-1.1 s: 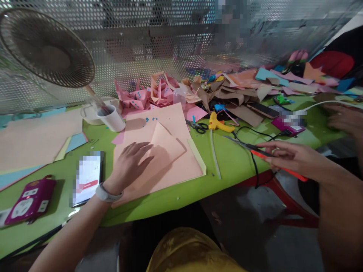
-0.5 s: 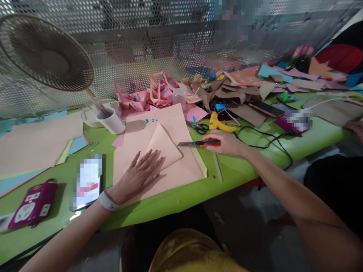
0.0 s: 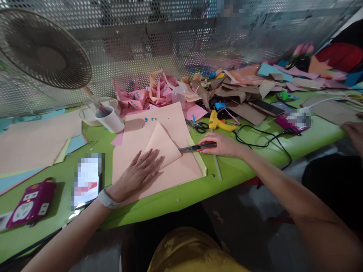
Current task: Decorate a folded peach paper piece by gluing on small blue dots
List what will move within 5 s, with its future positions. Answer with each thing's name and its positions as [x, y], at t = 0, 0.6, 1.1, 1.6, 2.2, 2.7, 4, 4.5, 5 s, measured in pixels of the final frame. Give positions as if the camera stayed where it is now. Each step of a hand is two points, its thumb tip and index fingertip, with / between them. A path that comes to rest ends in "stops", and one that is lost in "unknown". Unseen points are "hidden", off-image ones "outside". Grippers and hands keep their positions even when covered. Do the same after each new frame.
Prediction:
orange and black utility knife: [201, 147] [195, 150] [194, 151] [189, 155] [187, 158] [184, 161] [176, 165] [172, 168] [170, 171]
left hand: [155, 172]/[165, 158] [164, 181]/[173, 162] [165, 183]/[173, 162] [165, 184]/[173, 162] [166, 185]/[171, 159] [167, 186]/[171, 159] unknown
right hand: [202, 152]/[199, 146] [200, 152]/[194, 147] [200, 153]/[194, 148] [196, 156]/[189, 151] [194, 160]/[186, 155] [190, 163]/[183, 157] [180, 168]/[175, 161] [178, 171]/[172, 165] [175, 176]/[168, 168]

